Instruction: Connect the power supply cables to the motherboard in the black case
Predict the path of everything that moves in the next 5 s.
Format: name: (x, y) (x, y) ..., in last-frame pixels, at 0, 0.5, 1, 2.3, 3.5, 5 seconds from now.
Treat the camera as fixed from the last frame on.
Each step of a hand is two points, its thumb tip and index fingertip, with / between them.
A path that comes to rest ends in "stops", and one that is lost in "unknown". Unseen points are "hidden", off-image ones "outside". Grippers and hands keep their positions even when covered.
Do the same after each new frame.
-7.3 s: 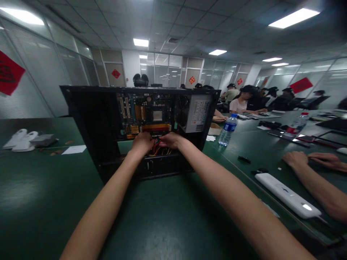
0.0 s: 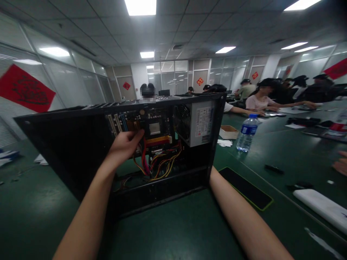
multicolored power cable bundle with black connector: (146, 153) (142, 146) (159, 148) (160, 151) (162, 161) (159, 160)
left hand: (145, 130)/(143, 143) (129, 116)/(132, 137) (144, 160)/(150, 137) (153, 153)/(155, 132) (154, 160)/(153, 155) (155, 156)/(152, 156)

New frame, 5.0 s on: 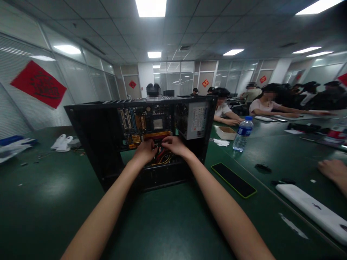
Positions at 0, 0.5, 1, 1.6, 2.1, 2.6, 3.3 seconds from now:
left hand: (157, 148)/(155, 148) (161, 154)/(158, 159) (161, 153)/(157, 158) (161, 153)/(156, 158) (161, 153)/(157, 158) (160, 152)/(157, 156) (159, 150)/(157, 154)

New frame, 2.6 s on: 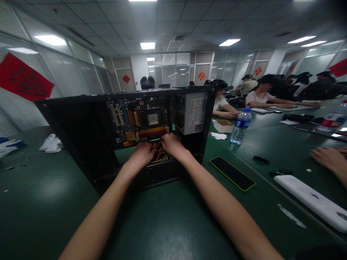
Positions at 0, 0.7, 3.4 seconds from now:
black open computer case: (138, 136) (138, 136) (93, 144)
multicolored power cable bundle with black connector: (158, 149) (159, 150) (105, 160)
left hand: (156, 149)/(154, 153) (155, 147)/(153, 151) (102, 143)/(100, 148)
right hand: (163, 141)/(161, 143) (164, 141)/(162, 142) (155, 154)/(151, 151)

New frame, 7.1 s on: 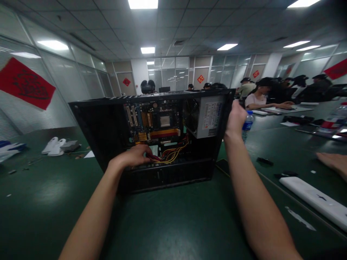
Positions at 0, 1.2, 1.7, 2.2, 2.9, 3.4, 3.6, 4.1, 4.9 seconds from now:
multicolored power cable bundle with black connector: (162, 156) (165, 147) (167, 142) (166, 144) (166, 149) (166, 148) (166, 148) (166, 149) (172, 141)
left hand: (152, 160)/(154, 158) (162, 146)/(163, 126) (163, 144)/(167, 122) (160, 142)/(168, 123) (164, 152)/(166, 125) (167, 156)/(167, 125) (168, 156)/(166, 126) (167, 154)/(165, 126) (173, 141)/(175, 141)
right hand: (244, 94)/(221, 106) (158, 141)/(159, 139) (162, 136)/(163, 133) (161, 133)/(157, 122) (161, 146)/(149, 135) (166, 140)/(151, 132) (167, 141)/(151, 134) (167, 140)/(157, 143) (163, 128)/(167, 115)

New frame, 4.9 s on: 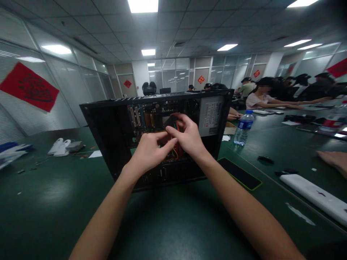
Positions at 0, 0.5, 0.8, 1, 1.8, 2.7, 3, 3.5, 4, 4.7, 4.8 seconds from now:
multicolored power cable bundle with black connector: (174, 139) (171, 149) (171, 149) (170, 149) (170, 148) (170, 149) (171, 150) (170, 152) (170, 151) (170, 150) (168, 149)
left hand: (176, 139)/(177, 139) (164, 144)/(164, 153) (164, 145)/(164, 154) (165, 144)/(164, 154) (164, 145)/(161, 147) (164, 144)/(162, 145) (167, 147)/(164, 149) (166, 147)/(165, 151) (165, 147)/(163, 149) (166, 145)/(164, 148) (163, 143)/(162, 146)
right hand: (166, 127)/(169, 115) (169, 138)/(172, 134) (170, 139)/(172, 136) (169, 139)/(171, 136) (169, 138)/(172, 136) (168, 139)/(170, 136) (172, 140)/(172, 138) (170, 145)/(170, 143) (169, 144)/(170, 142) (169, 143)/(169, 142) (172, 143)/(171, 144)

